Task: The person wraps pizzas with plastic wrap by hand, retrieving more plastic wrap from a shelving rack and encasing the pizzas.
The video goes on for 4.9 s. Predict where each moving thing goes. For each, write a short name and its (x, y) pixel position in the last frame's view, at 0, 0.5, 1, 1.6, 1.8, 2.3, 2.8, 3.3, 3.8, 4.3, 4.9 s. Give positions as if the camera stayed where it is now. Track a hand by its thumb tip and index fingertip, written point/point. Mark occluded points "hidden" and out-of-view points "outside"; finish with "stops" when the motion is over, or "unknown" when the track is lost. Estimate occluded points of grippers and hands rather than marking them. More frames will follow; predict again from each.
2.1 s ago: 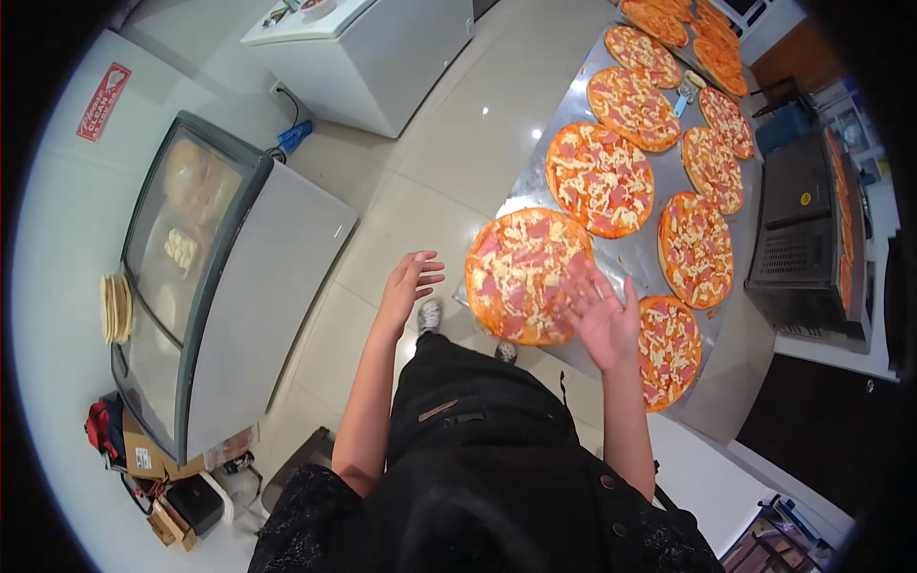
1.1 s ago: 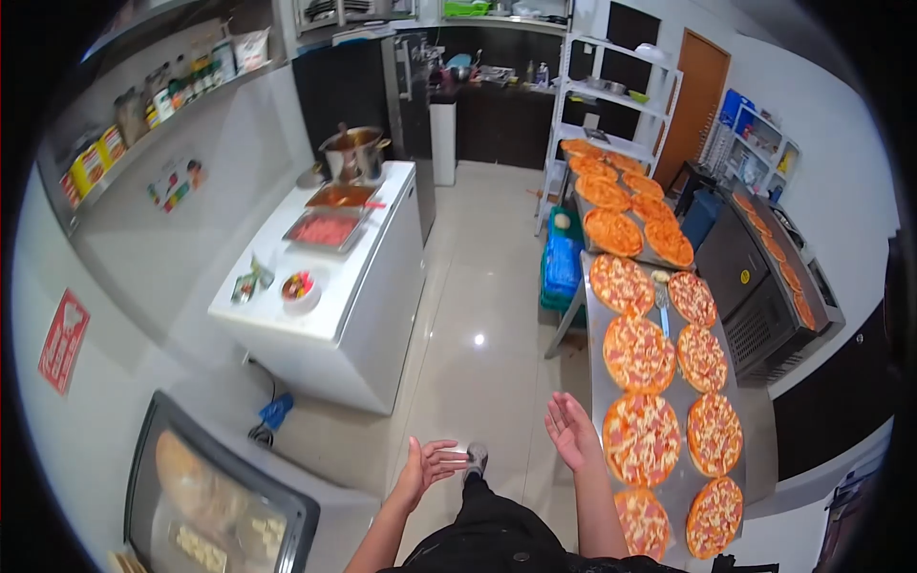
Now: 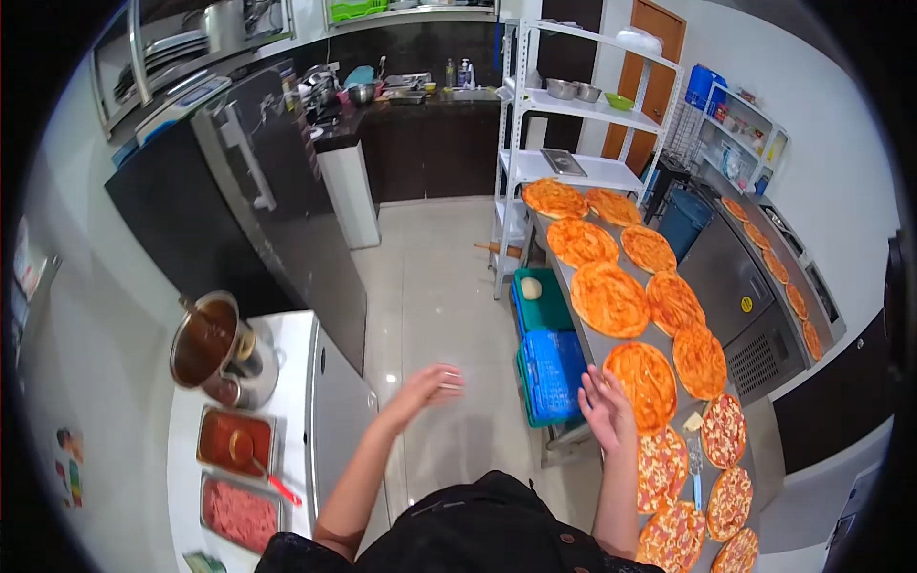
clear plastic wrap sleeve: hidden hidden hidden hidden hidden hidden hidden hidden hidden (604, 22) (623, 17)
white plastic bundle: (639, 42) (639, 42) (639, 42) (639, 42) (639, 42) (624, 35) (558, 16) stops
clear pack of plastic wraps: hidden hidden hidden hidden hidden hidden (614, 29) (600, 24) (602, 24) (594, 27) (603, 31)
left hand: (445, 374)/(457, 373) (457, 338)/(456, 340) (403, 300)/(400, 310) (437, 224)/(432, 232) (454, 188)/(448, 195) (459, 89)/(459, 87) (534, 11)/(535, 8) (602, 13)/(599, 13) (599, 9)/(599, 12) (599, 22)/(602, 19) (593, 27)/(597, 24)
right hand: (602, 388)/(607, 375) (506, 343)/(500, 344) (536, 285)/(537, 294) (572, 225)/(572, 237) (619, 86)/(621, 83) (635, 36)/(646, 41) (611, 18)/(619, 10) (607, 19)/(604, 14) (612, 27)/(615, 27) (600, 25)/(605, 28) (636, 19)/(635, 22)

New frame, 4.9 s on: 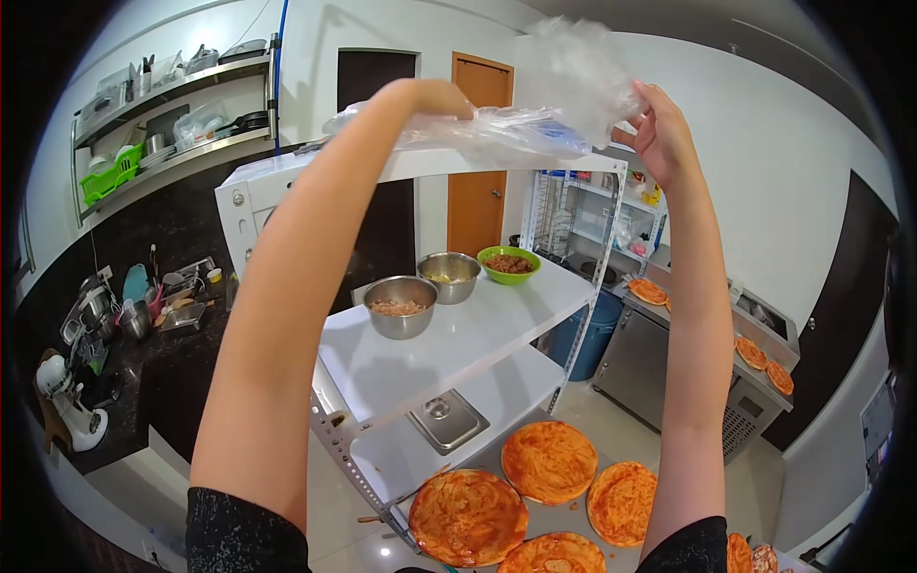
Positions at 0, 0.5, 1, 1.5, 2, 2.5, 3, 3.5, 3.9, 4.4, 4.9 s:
clear plastic wrap sleeve: (580, 74) (642, 75) (584, 288) outside hidden hidden hidden hidden hidden hidden hidden
left hand: (469, 124)/(470, 111) (591, 69)/(560, 41) (426, 253)/(456, 226) (466, 567)/(488, 556) unknown
right hand: (634, 82)/(626, 90) (601, 68)/(572, 61) (714, 385)/(703, 383) outside unknown

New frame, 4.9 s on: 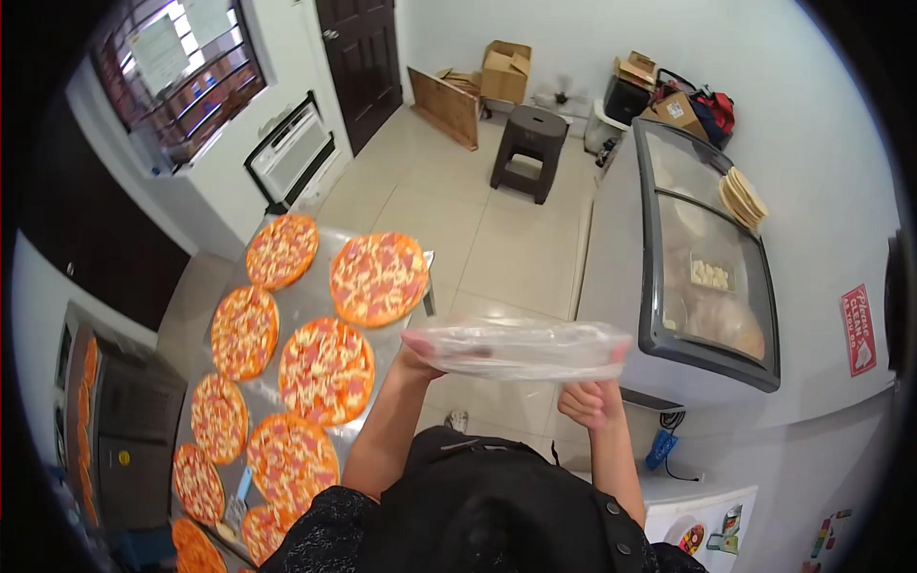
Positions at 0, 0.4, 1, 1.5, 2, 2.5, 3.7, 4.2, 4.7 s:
clear plastic wrap sleeve: (519, 351) (611, 170) (587, 33) (455, 37) (367, 102) (327, 178) (303, 204) (298, 206) (296, 212)
left hand: (446, 323)/(472, 348) (523, 135)/(573, 116) (557, 18)/(519, 7) (455, 40)/(421, 33) (373, 107)/(352, 119) (333, 182)/(333, 202) (311, 204)/(323, 224) (309, 211)/(323, 230) (301, 220)/(309, 237)
right hand: (624, 339)/(600, 394) (693, 231)/(678, 195) (629, 53)/(630, 46) (469, 21)/(469, 16) (367, 88)/(358, 83) (319, 169)/(299, 177) (298, 200)/(284, 214) (289, 202)/(274, 218) (288, 205)/(272, 225)

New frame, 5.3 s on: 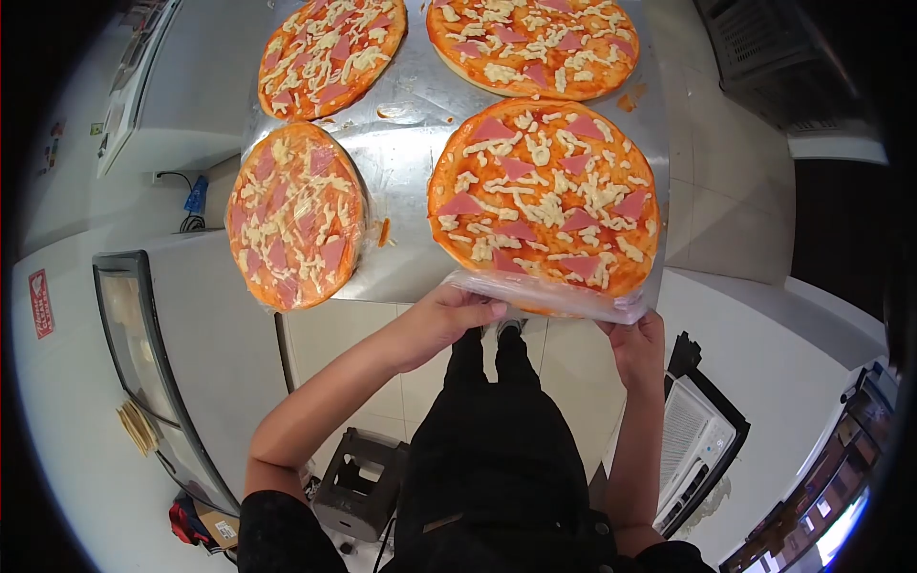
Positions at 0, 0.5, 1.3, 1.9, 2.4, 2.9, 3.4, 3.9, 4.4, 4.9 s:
ham and cheese pizza: (543, 206) (543, 206) (520, 218) (550, 209) (560, 204) (549, 199) (549, 199) (549, 199) (549, 199) (542, 180)
clear plastic wrap sleeve: (547, 297) (553, 286) (523, 271) (517, 268) (527, 234) (521, 235) (547, 246) (548, 256) (501, 234) (508, 226)
left hand: (506, 310)/(515, 280) (476, 296)/(485, 273) (437, 279)/(444, 274) (449, 267)/(451, 264) (471, 184)/(466, 176) (432, 184)/(433, 174) (425, 190)/(404, 178) (454, 176)/(430, 144) (599, 269)/(600, 248) (651, 223)/(649, 206)
right hand: (615, 307)/(607, 291) (644, 286)/(636, 281) (420, 165)/(399, 166) (439, 199)/(442, 196) (521, 156)/(514, 159) (649, 76)/(611, 49) (682, 228)/(671, 200) (673, 210)/(659, 202) (666, 195)/(654, 198) (629, 189)/(629, 196)

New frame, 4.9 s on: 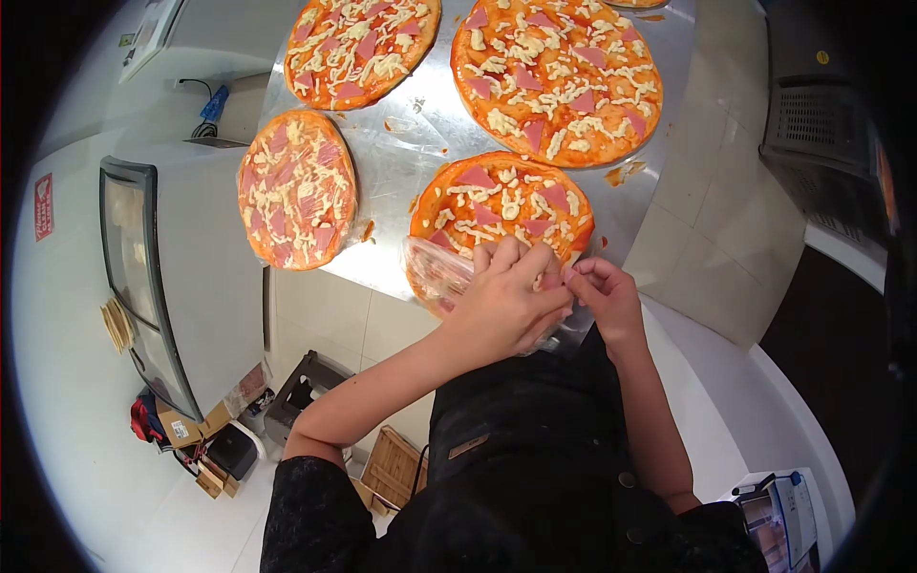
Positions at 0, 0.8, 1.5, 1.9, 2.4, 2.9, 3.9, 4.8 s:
ham and cheese pizza: (502, 236) (504, 247) (509, 255) (504, 263) (513, 264) (501, 266) (518, 255) (480, 261)
clear plastic wrap sleeve: (451, 279) (506, 297) (492, 291) (482, 300) (495, 302) (472, 279) (499, 280) (443, 265)
left hand: (561, 316)/(564, 304) (560, 268)/(566, 251) (406, 254)/(422, 250) (432, 264)/(437, 257) (450, 275)/(458, 268) (460, 215)/(463, 199) (463, 192)/(467, 193) (488, 178)/(486, 185)
right hand: (567, 272)/(567, 276) (636, 258)/(603, 256) (429, 187)/(414, 199) (459, 202)/(454, 212) (485, 214)/(480, 225) (486, 209)/(473, 227) (617, 192)/(598, 203) (582, 210)/(551, 224)

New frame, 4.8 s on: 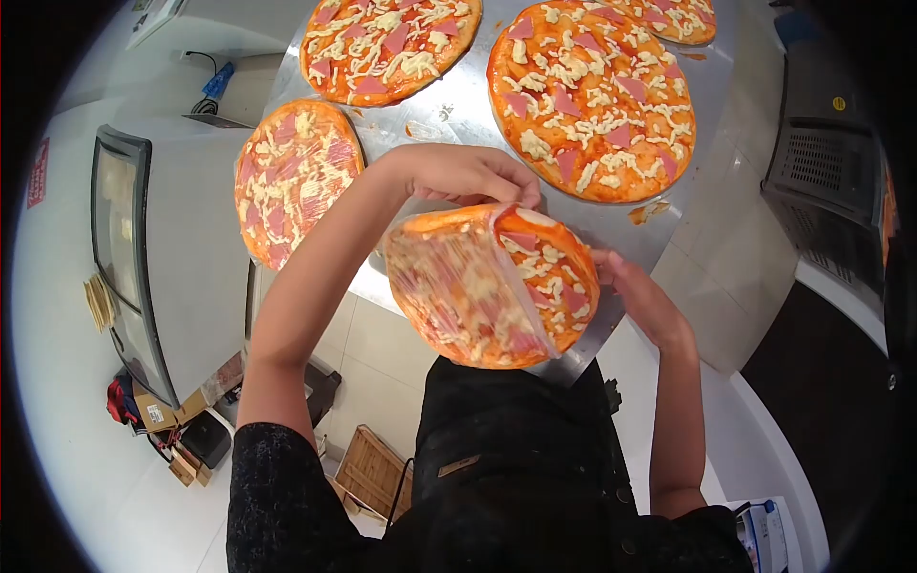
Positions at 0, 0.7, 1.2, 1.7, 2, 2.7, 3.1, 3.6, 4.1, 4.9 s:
ham and cheese pizza: (493, 286) (490, 308) (484, 300) (479, 296) (479, 296) (477, 299) (464, 296) (464, 296) (460, 294) (464, 306)
clear plastic wrap sleeve: (461, 294) (476, 308) (481, 282) (468, 292) (465, 293) (469, 297) (456, 304) (460, 293) (453, 300) (455, 318)
left hand: (521, 208)/(517, 214) (589, 315)/(577, 308) (525, 325)/(519, 308) (494, 365)/(484, 354) (481, 367)/(470, 359) (478, 370)/(472, 360) (509, 411)/(507, 410) (445, 410)/(430, 405) (443, 399)/(439, 399) (463, 437)/(460, 435)
right hand: (611, 253)/(574, 260) (590, 335)/(555, 317) (573, 331)/(543, 311) (566, 330)/(527, 320) (562, 334)/(524, 321) (560, 331)/(520, 321) (557, 333)/(512, 321) (557, 327)/(503, 314) (554, 329)/(500, 315) (553, 311)/(505, 296)

